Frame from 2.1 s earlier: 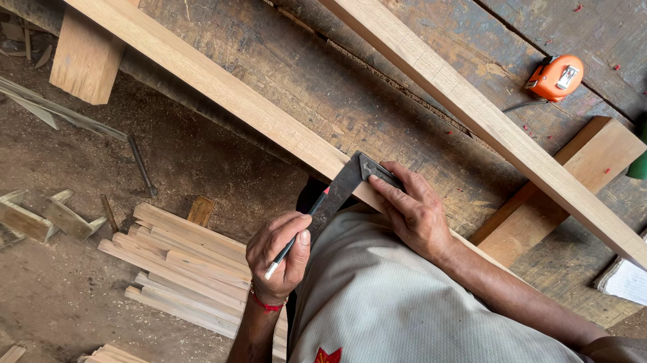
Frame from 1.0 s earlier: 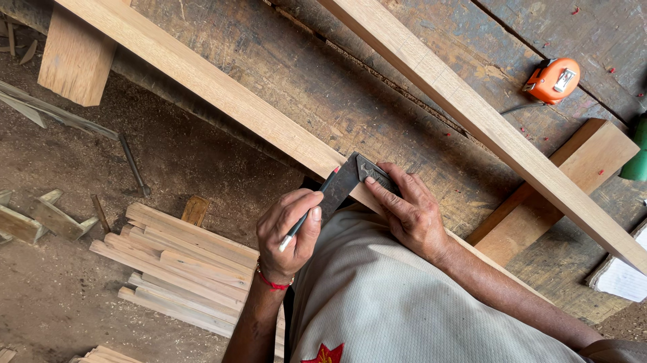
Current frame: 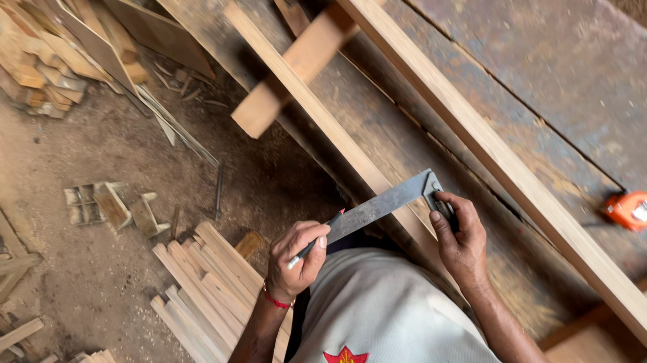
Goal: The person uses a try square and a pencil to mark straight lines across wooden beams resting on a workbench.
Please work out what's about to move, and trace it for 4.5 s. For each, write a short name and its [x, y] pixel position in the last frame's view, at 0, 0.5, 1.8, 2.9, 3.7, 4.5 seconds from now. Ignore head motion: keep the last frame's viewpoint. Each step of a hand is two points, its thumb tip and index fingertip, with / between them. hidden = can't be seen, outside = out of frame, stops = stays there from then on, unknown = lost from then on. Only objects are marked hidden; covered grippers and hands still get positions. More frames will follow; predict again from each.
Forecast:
metal try square: [392, 200] [292, 100] [241, 83] stops
black pencil with red tip: [315, 239] [204, 96] [191, 66] [197, 70] [199, 73] [178, 82]
left hand: [322, 237]/[323, 225] [209, 96]/[211, 84] [195, 69]/[199, 57] [200, 73]/[205, 62] [202, 75]/[207, 66] [186, 78]/[193, 79]
right hand: [432, 214]/[440, 196] [320, 111]/[325, 94] [265, 97]/[255, 70] [264, 97]/[250, 66] [268, 100]/[251, 69] [270, 101]/[254, 71]

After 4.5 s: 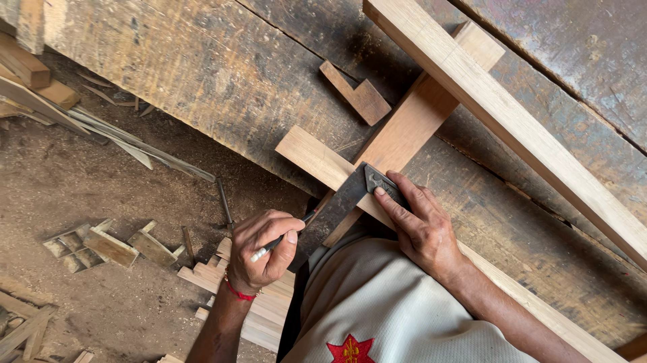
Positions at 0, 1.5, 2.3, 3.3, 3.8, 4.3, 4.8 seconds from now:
metal try square: [347, 199] [321, 183] [366, 229] [399, 245] [410, 251] [398, 242] [399, 238]
black pencil with red tip: [283, 237] [282, 211] [356, 238] hidden hidden [386, 249] [411, 253]
long pale wooden beam: [528, 300] [528, 300] [528, 300] [514, 272] [515, 258] [503, 241] [481, 248]
left hand: [293, 229]/[296, 220] [285, 211]/[288, 196] [360, 226]/[370, 207] unknown
right hand: [392, 216]/[376, 192] [363, 203]/[345, 179] [407, 258]/[417, 245] [486, 297]/[512, 270] [489, 290]/[525, 269] [495, 272]/[523, 269] [481, 283]/[506, 274]

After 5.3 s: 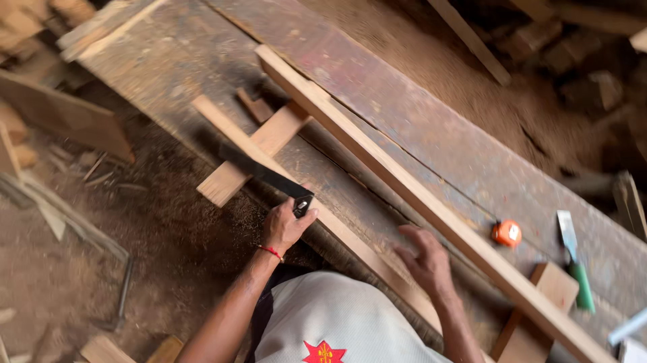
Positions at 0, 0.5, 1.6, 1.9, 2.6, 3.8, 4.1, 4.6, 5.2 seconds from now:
metal try square: [278, 183] [279, 186] [293, 182] [267, 214] [246, 266] [370, 160] [350, 129] [318, 99] [317, 101]
black pencil with red tip: [302, 206] [308, 207] [317, 198] [299, 233] [268, 275] [362, 192] [317, 135] [273, 78] [263, 83]
long pale wooden beam: [349, 240] [349, 240] [371, 238] [359, 224] [372, 240] stops
long pale wooden beam: [425, 202] [425, 202] [425, 202] [425, 202] [431, 185] [438, 222] [438, 222] [432, 212] [418, 186]
left hand: [315, 210]/[303, 193] [318, 216]/[303, 217] [328, 206]/[314, 197] [316, 228]/[296, 203] [282, 270]/[272, 274] [392, 201]/[384, 184] [356, 162]/[349, 154] [277, 82]/[270, 79] [267, 74]/[279, 91]
right hand: [394, 245]/[402, 228] [425, 205]/[424, 204] [410, 267]/[404, 255] [424, 245]/[402, 250] [442, 194]/[453, 173] [415, 216]/[419, 192] [350, 176]/[361, 157] [310, 138]/[322, 126] [312, 140]/[322, 127]

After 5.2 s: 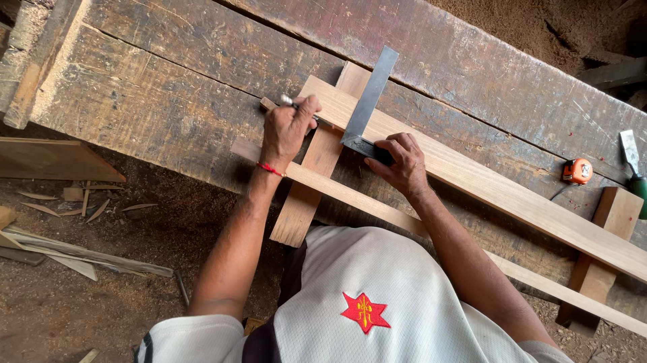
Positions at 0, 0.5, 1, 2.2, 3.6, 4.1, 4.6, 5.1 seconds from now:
metal try square: [364, 109] [364, 107] [365, 106] [361, 106] [348, 97] [347, 99] [348, 97] [352, 111]
black pencil with red tip: [299, 107] [323, 142] [328, 145] [309, 141] [301, 134] [307, 130] [316, 111] [343, 155]
left hand: [309, 100]/[317, 108] [332, 141]/[332, 126] [335, 145]/[336, 130] [317, 143]/[321, 134] [310, 131]/[312, 119] [316, 129]/[321, 120] [324, 113]/[328, 105] [356, 149]/[361, 157]
right hand: [366, 161]/[378, 144] [365, 163]/[378, 146] [367, 162]/[379, 145] [363, 162]/[374, 146] [351, 154]/[361, 137] [349, 155]/[359, 138] [348, 155]/[359, 138] [359, 156]/[364, 143]

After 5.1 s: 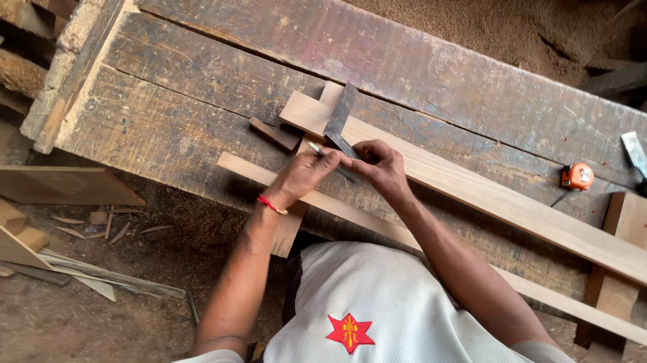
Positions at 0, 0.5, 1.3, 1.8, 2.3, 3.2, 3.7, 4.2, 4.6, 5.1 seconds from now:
metal try square: [339, 121] [453, 170] [523, 203] [523, 202] [524, 201] [527, 199] [529, 199] [540, 199] [544, 201] [546, 202]
black pencil with red tip: [332, 162] [469, 218] [575, 302] [552, 274] [544, 266] [549, 256] [545, 254] [572, 278] [564, 273] [560, 269]
left hand: [337, 155]/[347, 163] [445, 221]/[465, 181] [471, 229]/[508, 229] [472, 229]/[506, 228] [474, 228]/[508, 228] [475, 227]/[511, 226] [475, 227]/[512, 226] [484, 229]/[523, 227] [488, 229]/[528, 230] [488, 229]/[528, 230]
right hand: [348, 163]/[354, 150] [464, 223]/[458, 230] [569, 282]/[569, 276] [549, 264]/[548, 259] [541, 259]/[541, 252] [543, 251]/[547, 240] [540, 252]/[539, 240] [569, 273]/[570, 264] [560, 271]/[564, 261] [556, 267]/[560, 255]

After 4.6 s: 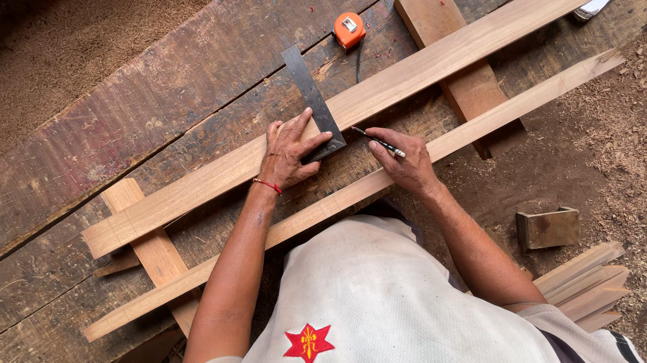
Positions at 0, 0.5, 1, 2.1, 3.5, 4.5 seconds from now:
metal try square: [315, 104] [316, 103] [317, 104] [393, 74] [514, 6] outside
black pencil with red tip: [378, 141] [368, 145] [352, 122] [566, 120] [613, 23] [596, 23]
left hand: [315, 167]/[330, 138] [314, 167]/[330, 138] [314, 166]/[329, 136] [389, 135]/[405, 102] [504, 70]/[527, 35] [517, 62]/[534, 26]
right hand: [371, 145]/[369, 131] [361, 150]/[358, 135] [346, 130]/[344, 111] [558, 119]/[554, 103] [610, 24]/[602, 13] [592, 27]/[585, 17]

